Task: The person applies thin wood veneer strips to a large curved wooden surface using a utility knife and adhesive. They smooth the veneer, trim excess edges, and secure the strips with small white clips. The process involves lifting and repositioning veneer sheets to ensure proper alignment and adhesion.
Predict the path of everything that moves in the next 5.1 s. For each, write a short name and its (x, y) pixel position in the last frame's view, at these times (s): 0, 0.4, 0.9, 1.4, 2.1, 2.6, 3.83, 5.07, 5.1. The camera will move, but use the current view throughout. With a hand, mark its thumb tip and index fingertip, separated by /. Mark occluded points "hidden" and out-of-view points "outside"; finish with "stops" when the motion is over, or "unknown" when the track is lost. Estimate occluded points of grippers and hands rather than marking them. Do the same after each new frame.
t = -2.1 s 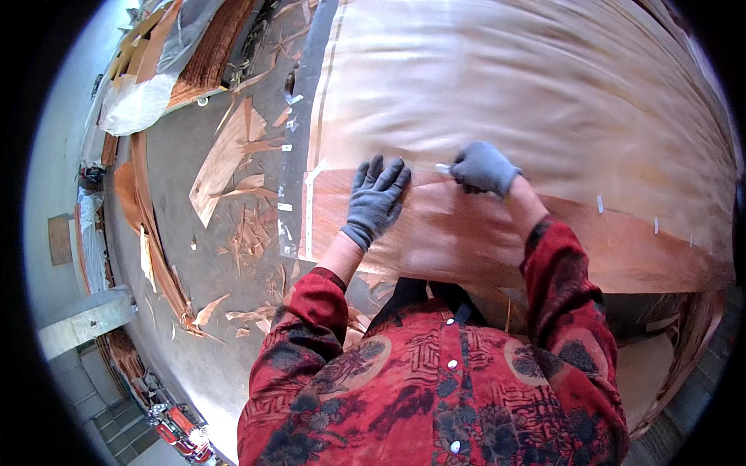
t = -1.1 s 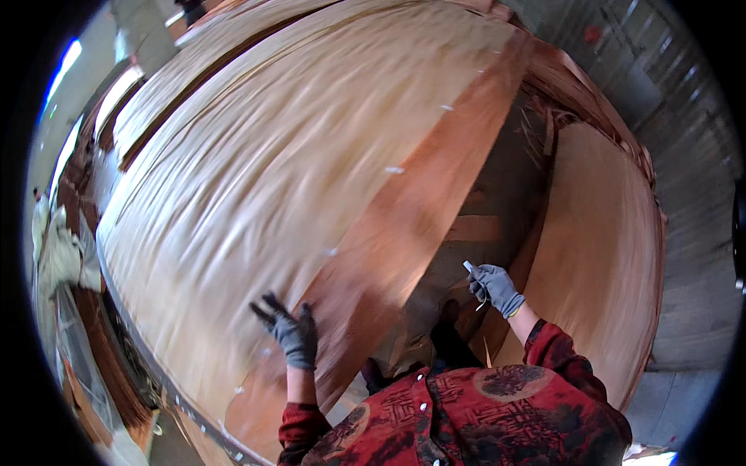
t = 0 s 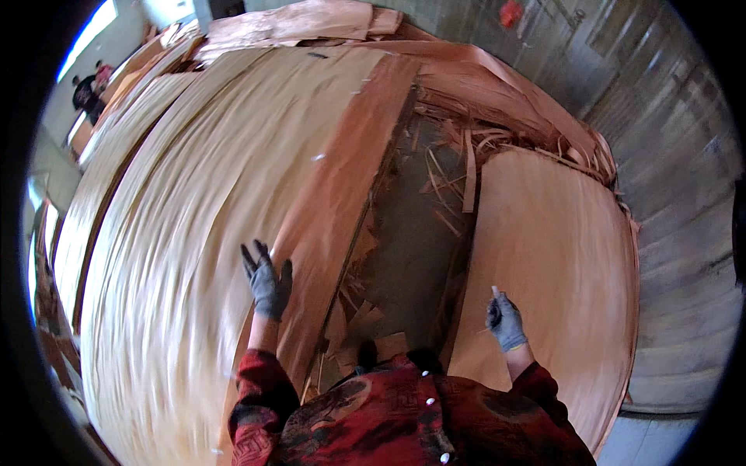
black utility knife: (317, 55) (317, 55) (317, 55) (317, 55) (317, 55) (317, 55) (316, 62) (311, 39) (312, 39)
long thin bamboo stick: (152, 169) (152, 169) (152, 169) (152, 169) (152, 169) (152, 169) (152, 169) (254, 62) (255, 61)
pale veneer sheet with taped reddish strip: (221, 210) (221, 210) (221, 210) (221, 210) (221, 210) (221, 210) (221, 210) (319, 66) (319, 65)
small white tape strip: (495, 291) (527, 228) (501, 106) (473, 66) (367, 32) hidden hidden hidden hidden
left hand: (284, 263)/(254, 242) (319, 176)/(297, 157) (359, 101)/(336, 91) (366, 75)/(350, 69) (378, 69)/(362, 66) (372, 71)/(363, 72) (367, 68)/(362, 73) (421, 74)/(447, 68) (421, 74)/(447, 67)
right hand: (502, 289)/(497, 300) (532, 222)/(528, 228) (502, 105)/(499, 107) (473, 65)/(472, 68) (369, 30)/(369, 33) (300, 45)/(301, 48) (312, 65)/(307, 67) (302, 44)/(303, 47) (304, 44)/(305, 47)

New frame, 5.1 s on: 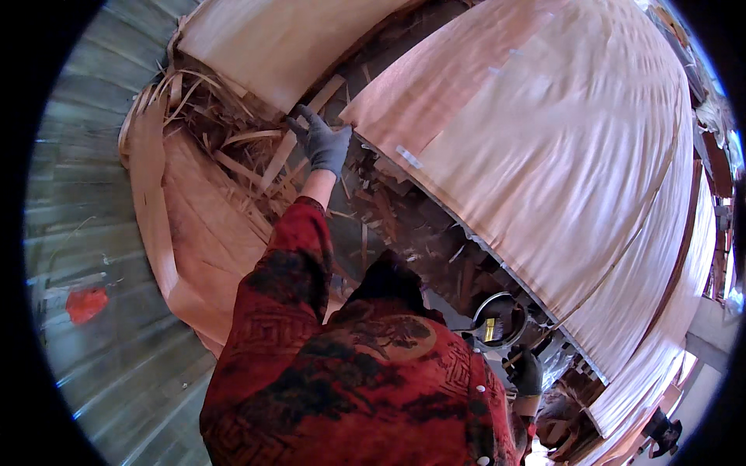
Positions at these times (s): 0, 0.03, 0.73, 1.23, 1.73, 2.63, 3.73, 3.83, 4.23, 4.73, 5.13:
black utility knife: (514, 355) (513, 355) (537, 363) (547, 345) (546, 331) (600, 331) (635, 439) (633, 441) (636, 443) (636, 440) (629, 437)
long thin bamboo stick: (639, 233) (639, 233) (633, 244) (569, 297) hidden hidden hidden hidden hidden hidden hidden
pale veneer sheet with taped reddish strip: (565, 146) (565, 146) (567, 142) (629, 176) (629, 191) (630, 226) (663, 327) (662, 331) (665, 352) (663, 361) (658, 370)
left hand: (350, 124)/(296, 108) (351, 123)/(297, 106) (397, 119)/(397, 123) (619, 216)/(629, 194) (600, 310)/(611, 296) (392, 209)/(385, 188) (586, 389)/(583, 385) (591, 376)/(586, 374) (617, 365)/(620, 352) (629, 369)/(627, 361) (624, 393)/(622, 386)
right hand: (528, 350)/(520, 349) (525, 350)/(519, 347) (525, 363)/(520, 357) (534, 334)/(533, 330) (524, 323)/(519, 321) (583, 325)/(574, 321) (627, 434)/(626, 432) (625, 436)/(625, 435) (631, 437)/(629, 439) (631, 436)/(630, 435) (624, 433)/(624, 431)

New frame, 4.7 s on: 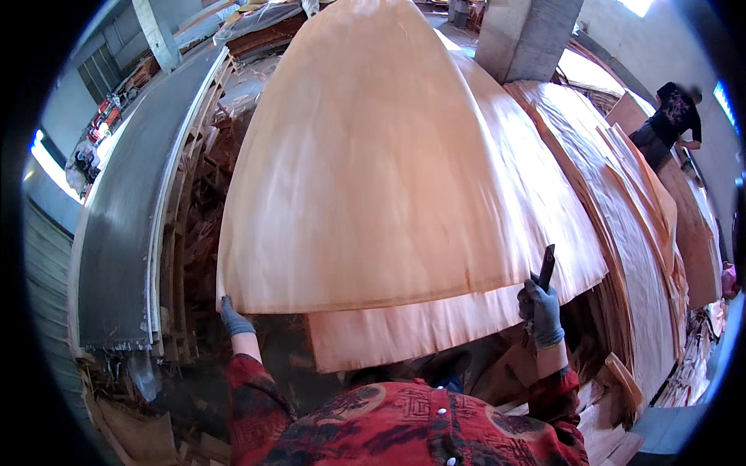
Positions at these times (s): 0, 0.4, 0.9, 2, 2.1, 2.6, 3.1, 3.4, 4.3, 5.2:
black utility knife: (545, 269) (572, 260) (596, 264) (602, 276) (601, 274) (608, 267) (599, 274) (594, 284) (643, 325) (506, 260)
long thin bamboo stick: hidden hidden hidden hidden hidden hidden hidden hidden (609, 226) (414, 140)
pale veneer sheet with taped reddish strip: (367, 163) (441, 163) (440, 178) (433, 204) (432, 208) (432, 230) (457, 257) (460, 258) (462, 182) (278, 134)
left hand: (222, 295)/(227, 289) (278, 311)/(278, 307) (329, 328)/(332, 317) (374, 350)/(376, 348) (374, 350)/(376, 345) (382, 347)/(386, 349) (373, 359)/(378, 359) (417, 349)/(415, 348) (419, 328)/(423, 331) (352, 462)/(355, 457)
right hand: (528, 280)/(526, 281) (563, 268)/(560, 264) (588, 271)/(587, 265) (596, 279)/(599, 271) (594, 277)/(597, 269) (598, 273)/(597, 270) (590, 281)/(592, 277) (585, 289)/(586, 284) (639, 325)/(642, 320) (495, 269)/(496, 278)

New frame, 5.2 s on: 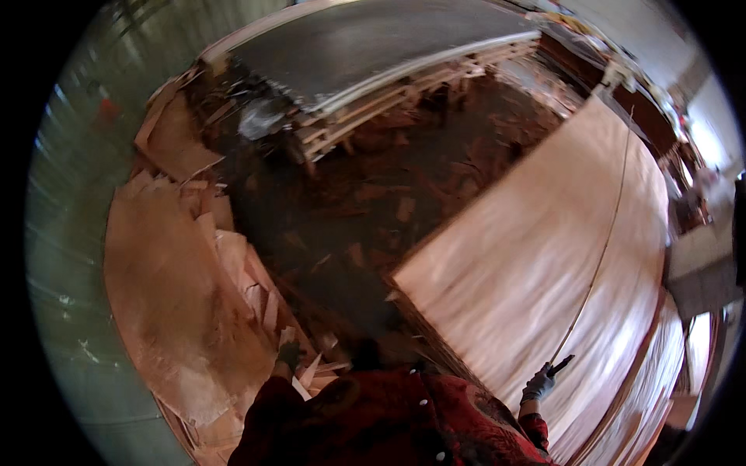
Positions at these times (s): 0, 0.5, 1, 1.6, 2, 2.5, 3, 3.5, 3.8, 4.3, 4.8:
black utility knife: (561, 365) (440, 168) (353, 92) (336, 78) (293, 74) (283, 56) (255, 36) (245, 42) (246, 38) (239, 45) (237, 45)
long thin bamboo stick: (608, 239) (425, 78) (342, 29) (344, 28) (322, 20) (311, 15) (271, 9) (250, 23) (255, 16) stops
left hand: (301, 339)/(304, 340) (221, 307)/(218, 304) (202, 275)/(207, 281) (181, 167)/(184, 169) (203, 105)/(205, 106) (164, 84)/(165, 84) (180, 42)/(182, 39) (196, 56)/(197, 58) (181, 80)/(182, 81) (190, 62)/(191, 64) (194, 56)/(194, 58)
right hand: (550, 361)/(543, 366) (420, 169)/(417, 175) (341, 95)/(337, 100) (329, 84)/(328, 88) (287, 79)/(284, 84) (279, 60)/(277, 65) (252, 40)/(253, 43) (240, 47)/(240, 48) (242, 41)/(242, 43) (236, 48)/(235, 49) (233, 49)/(233, 50)

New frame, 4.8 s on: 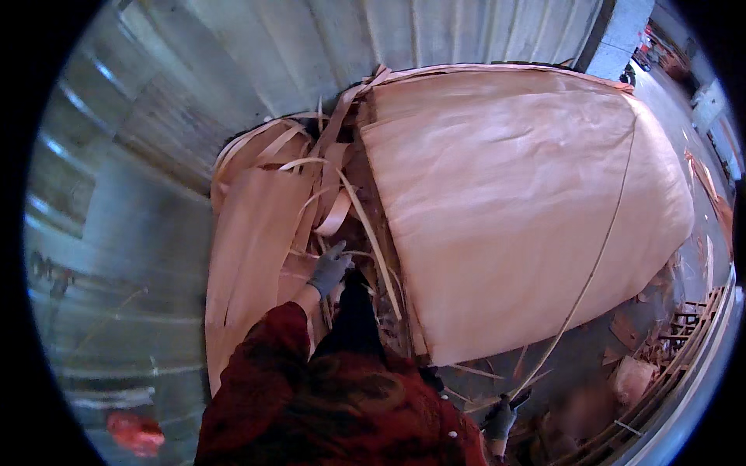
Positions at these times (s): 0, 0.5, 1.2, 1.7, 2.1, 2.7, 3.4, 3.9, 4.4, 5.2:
black utility knife: (520, 398) hidden hidden (438, 320) (445, 334) (460, 363) outside outside hidden hidden
long thin bamboo stick: (603, 247) (554, 142) (540, 170) (528, 195) hidden hidden hidden hidden hidden hidden
plain pale veneer sheet: (525, 204) (472, 154) (467, 158) (528, 175) (559, 226) (587, 275) (581, 360) outside outside hidden
left hand: (348, 253)/(345, 241) (371, 149)/(358, 131) (374, 138)/(371, 124) (453, 227)/(471, 206) (493, 333)/(511, 322) (508, 363)/(520, 350) (390, 296)/(389, 303) (447, 400)/(448, 415) (548, 421)/(560, 428) outside
right hand: (504, 398)/(502, 401) (454, 326)/(453, 329) (434, 325)/(435, 328) (425, 317)/(427, 314) (377, 320)/(396, 318) (450, 361)/(470, 365) (447, 465)/(448, 460) outside unknown

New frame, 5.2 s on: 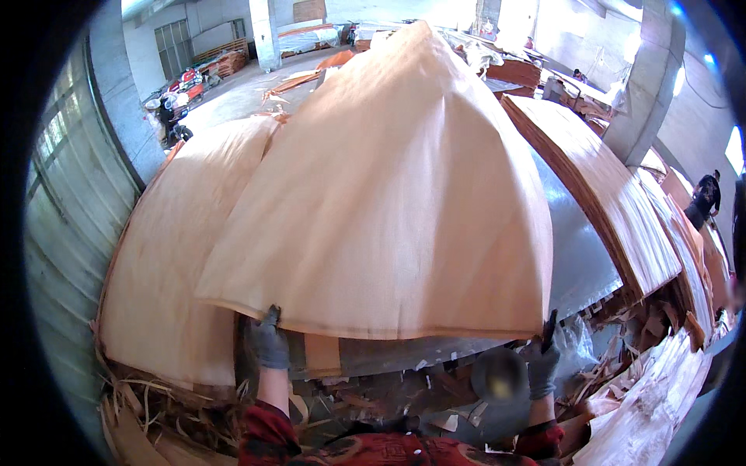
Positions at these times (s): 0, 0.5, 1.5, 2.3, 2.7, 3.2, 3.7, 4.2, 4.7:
black utility knife: (549, 331) (572, 328) (612, 289) (622, 308) (636, 292) (541, 268) (475, 339) (434, 315) (362, 291)
long thin bamboo stick: hidden hidden hidden hidden (604, 176) (491, 195) (502, 204) stops
plain pale veneer sheet: (396, 192) (410, 206) (454, 210) (446, 204) (438, 215) (439, 232) stops
left hand: (273, 309)/(267, 300) (337, 341)/(328, 332) (424, 353)/(423, 356) (435, 350)/(440, 357) (445, 349)/(448, 358) (457, 359)/(459, 359) (360, 385)/(353, 361) (329, 398)/(326, 384) (199, 359)/(200, 351)
right hand: (539, 337)/(545, 322) (567, 337)/(576, 315) (608, 296)/(609, 285) (618, 308)/(623, 300) (630, 291)/(631, 285) (535, 277)/(534, 273) (486, 345)/(487, 328) (429, 322)/(430, 317) (370, 298)/(368, 284)

